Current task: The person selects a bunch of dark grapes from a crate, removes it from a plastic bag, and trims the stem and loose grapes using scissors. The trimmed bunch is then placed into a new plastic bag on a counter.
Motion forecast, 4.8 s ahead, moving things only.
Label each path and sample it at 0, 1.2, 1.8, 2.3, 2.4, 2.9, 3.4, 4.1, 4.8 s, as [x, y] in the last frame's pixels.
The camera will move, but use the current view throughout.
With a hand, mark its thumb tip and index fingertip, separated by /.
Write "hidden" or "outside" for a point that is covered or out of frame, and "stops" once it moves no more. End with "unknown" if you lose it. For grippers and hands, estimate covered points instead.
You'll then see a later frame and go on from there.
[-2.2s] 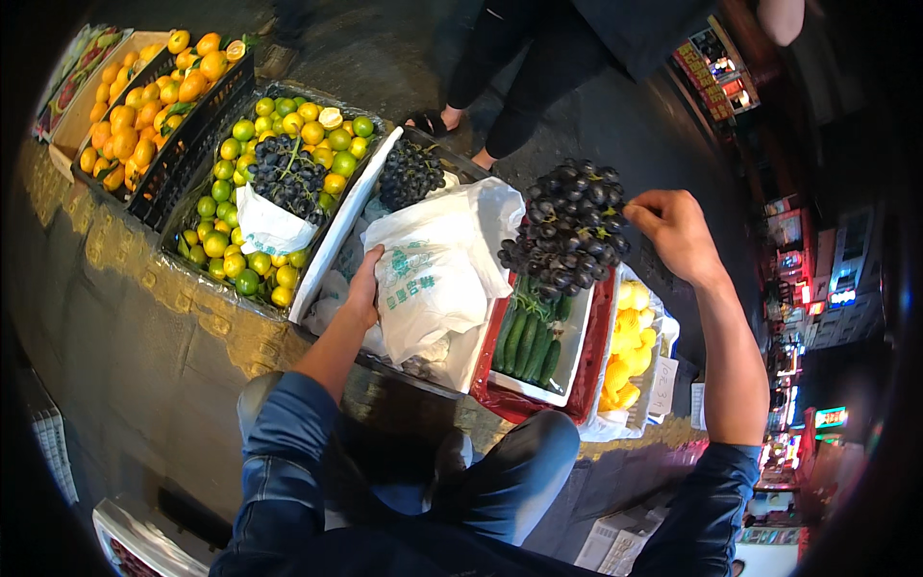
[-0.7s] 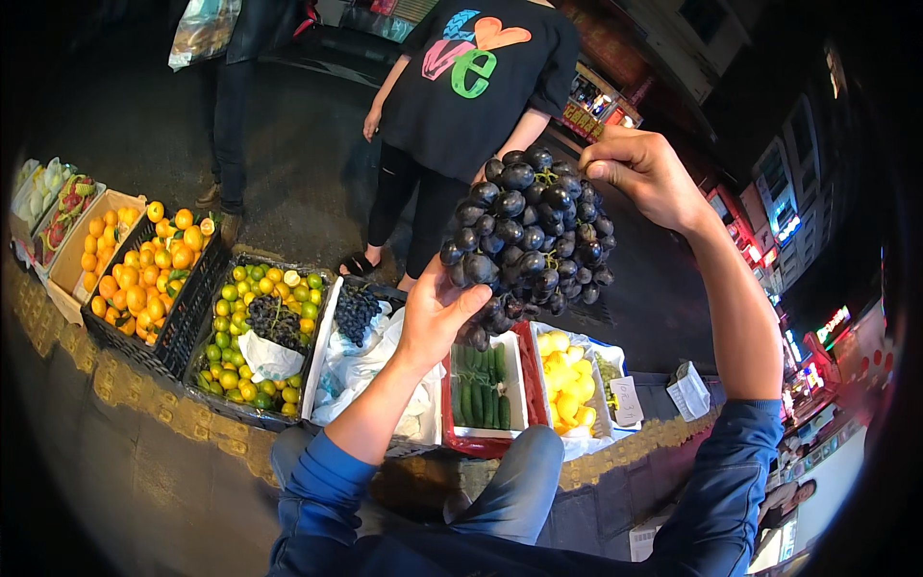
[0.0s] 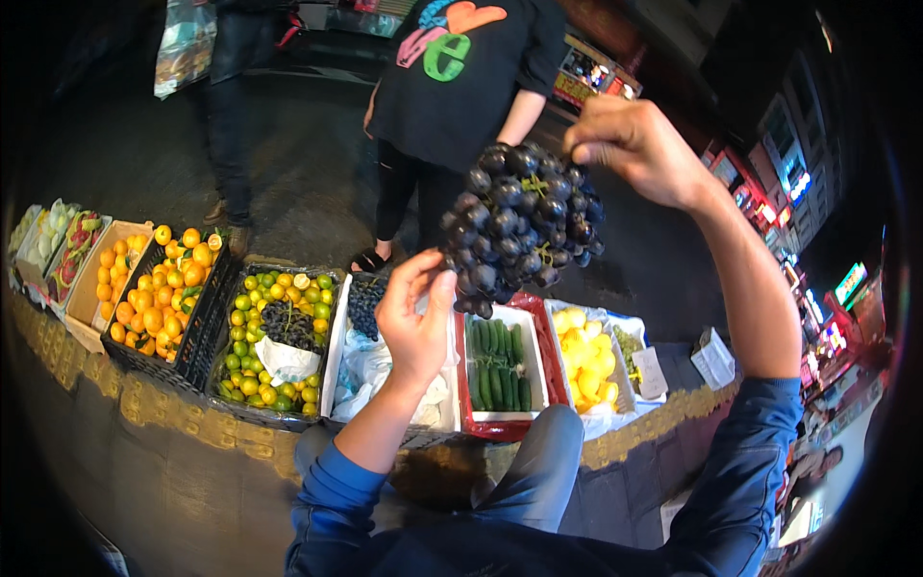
large bunch of dark grapes: [521, 224] [786, 181] [877, 312] hidden hidden hidden hidden hidden hidden
left hand: [448, 275]/[432, 253] [770, 156]/[757, 143] [876, 275]/[876, 267] unknown
right hand: [578, 157]/[573, 148] [778, 150]/[768, 136] [882, 272]/[881, 268] unknown

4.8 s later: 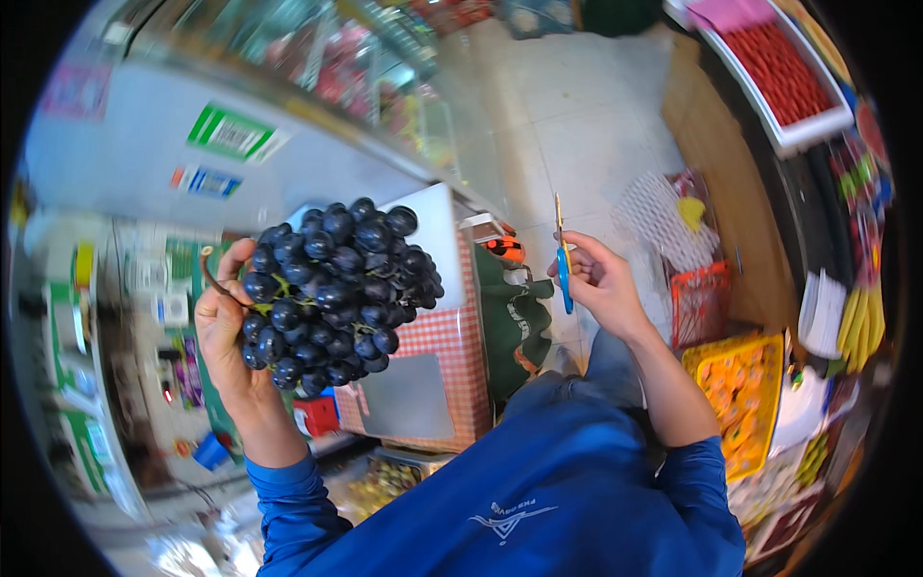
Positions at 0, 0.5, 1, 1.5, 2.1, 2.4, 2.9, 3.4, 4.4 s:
large bunch of dark grapes: [335, 294] [554, 64] [686, 18] [714, 38] [756, 81] [775, 103] [782, 98] [792, 72] hidden
blue and yellow scissors: [562, 257] [692, 200] [722, 130] [729, 133] [748, 171] [756, 179] [776, 217] [797, 199] [800, 280]
left hand: [216, 300]/[247, 299] outside outside outside outside/[765, 18] [783, 22]/[788, 40] [786, 12]/[797, 37] unknown
right hand: [563, 283]/[556, 236] [688, 239]/[700, 181] [717, 150]/[726, 128] [721, 140]/[733, 130] [744, 185]/[746, 163] [751, 193]/[753, 172] [772, 225]/[778, 212] [786, 215]/[804, 193] [794, 285]/[810, 267]

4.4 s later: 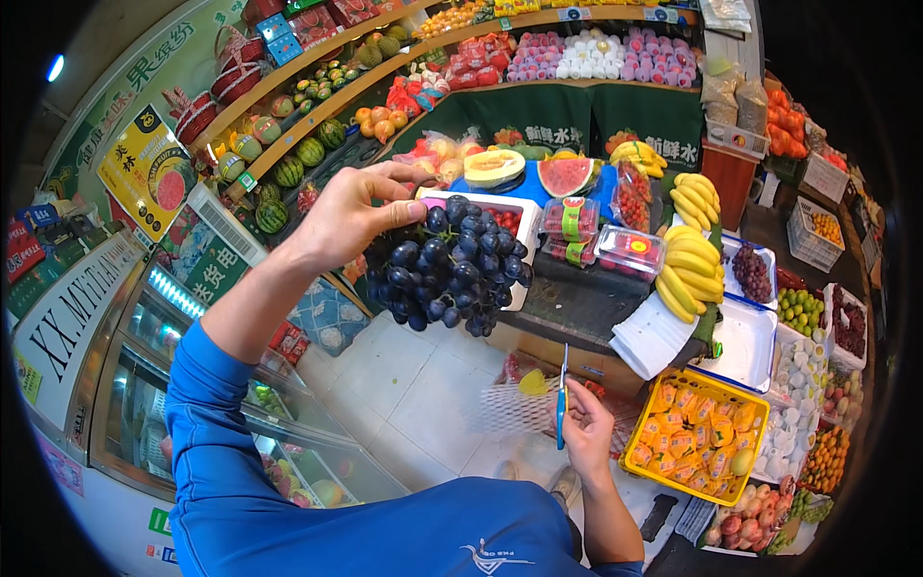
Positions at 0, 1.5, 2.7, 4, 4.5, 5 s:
large bunch of dark grapes: [447, 265] [329, 164] [501, 116] [413, 157] [384, 166] [424, 159]
blue and yellow scissors: [561, 400] [545, 380] [597, 214] [526, 224] [546, 323] [476, 251]
left hand: [423, 214]/[422, 206] [246, 37]/[285, 45] outside [345, 65]/[373, 56] [329, 72]/[361, 59] [358, 64]/[388, 55]
right hand: [556, 411]/[563, 380] [538, 397]/[551, 350] [570, 200]/[602, 149] [482, 253]/[492, 239] [517, 322]/[526, 298] [470, 233]/[469, 219]

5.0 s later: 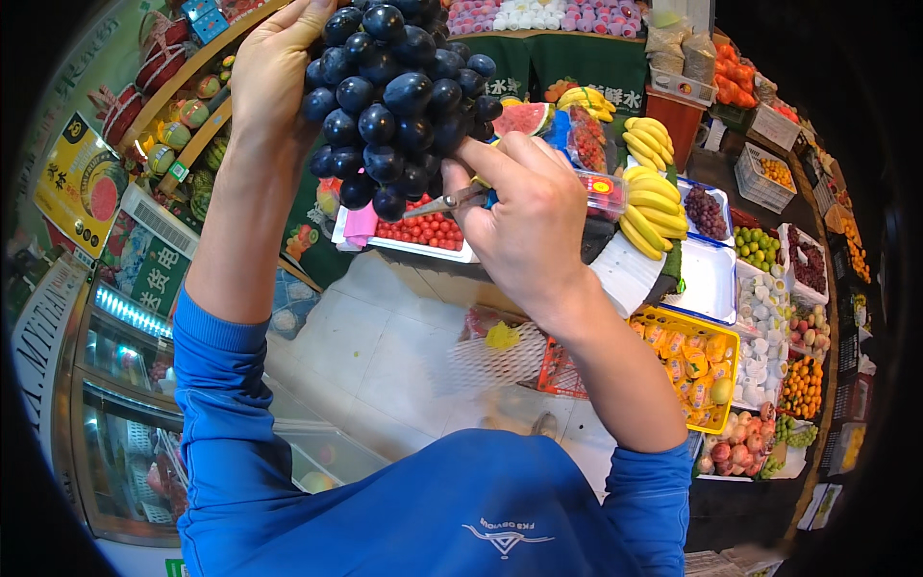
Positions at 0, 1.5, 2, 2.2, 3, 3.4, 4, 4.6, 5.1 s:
large bunch of dark grapes: [394, 98] [391, 165] [379, 201] [356, 203] [336, 240] [340, 253] [336, 266] [312, 278] [290, 293]
blue and yellow scissors: [469, 196] [457, 212] [481, 255] [511, 264] [436, 296] [430, 311] [456, 324] [502, 332] [406, 329]
left hand: outside [335, 82]/[356, 94] [316, 127]/[335, 121] [287, 127]/[305, 117] [273, 162]/[301, 151] [272, 180]/[301, 165] [257, 202]/[280, 187] [230, 218]/[256, 195] [212, 234]/[256, 217]
right hand: [458, 176]/[457, 159] [433, 215]/[453, 200] [465, 262]/[475, 235] [491, 269]/[503, 241] [421, 276]/[424, 250] [422, 291]/[420, 270] [437, 304]/[448, 285] [473, 328]/[481, 304] [375, 326]/[381, 299]

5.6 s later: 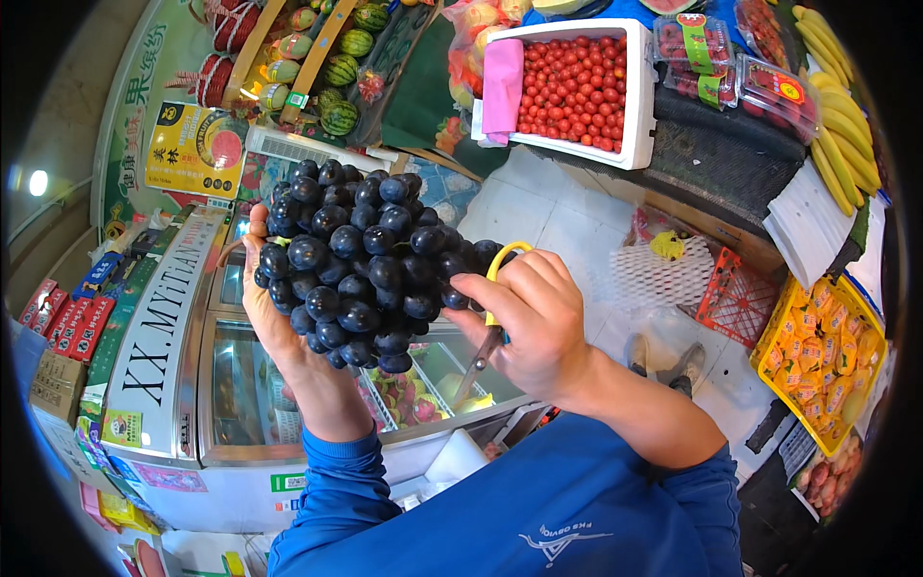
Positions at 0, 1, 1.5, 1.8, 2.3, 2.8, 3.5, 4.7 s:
large bunch of dark grapes: [363, 264] [412, 262] [500, 133] [483, 112] [429, 154] [414, 125] [350, 77] [616, 93]
blue and yellow scissors: [493, 332] [626, 239] [702, 346] [548, 431] [628, 465] [742, 314] [676, 224] [728, 179]
left hand: [258, 227]/[278, 197] [293, 213]/[320, 172] [343, 53]/[371, 11] [284, 11]/outside [249, 41]/outside [252, 55]/[269, 9] [154, 34]/outside outside
right hand: [458, 316]/[464, 285] [574, 248]/[572, 215] [638, 322]/[672, 263] [541, 407]/[466, 432] [525, 403]/[557, 386] [682, 283]/[718, 219] [528, 199]/[600, 101] [733, 94]/[735, 99]

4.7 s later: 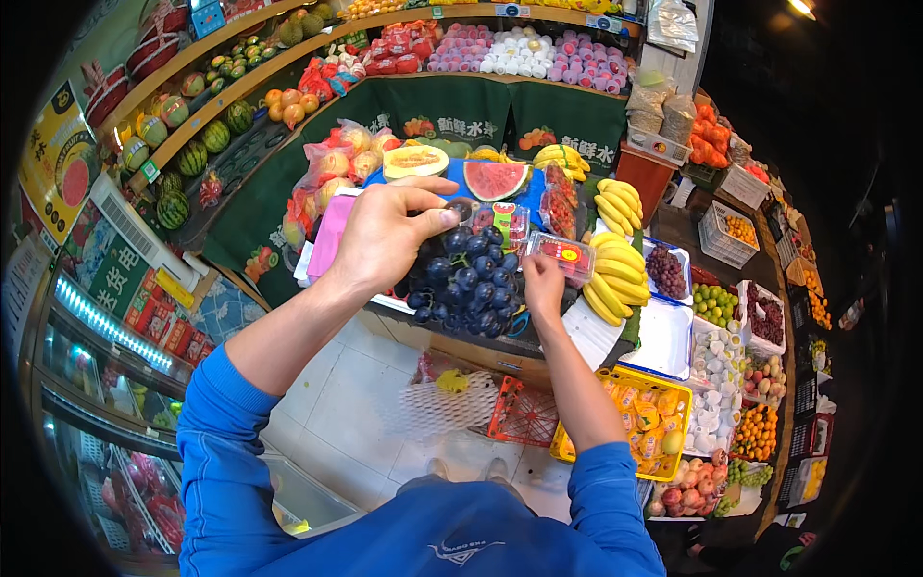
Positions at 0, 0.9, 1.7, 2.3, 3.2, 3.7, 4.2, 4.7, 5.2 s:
large bunch of dark grapes: [461, 274] [485, 274] [717, 283] [704, 370] [717, 282] [714, 309] [688, 305] [716, 308] [708, 371]
left hand: [453, 217]/[453, 212] [549, 195]/[559, 188] [602, 63]/[685, 125] [592, 292]/[643, 336] [579, 348]/[588, 340] [584, 341]/[591, 333] [555, 341]/[565, 329] [568, 362]/[578, 348] [496, 374]/[481, 343]
right hand: [523, 262]/[524, 265] [530, 211]/[538, 203] [879, 233]/[851, 209] [804, 386]/[804, 350] [813, 319]/[806, 296] [809, 324]/[799, 296] [802, 323]/[787, 274] [807, 341]/[794, 283] [809, 377]/[804, 312]

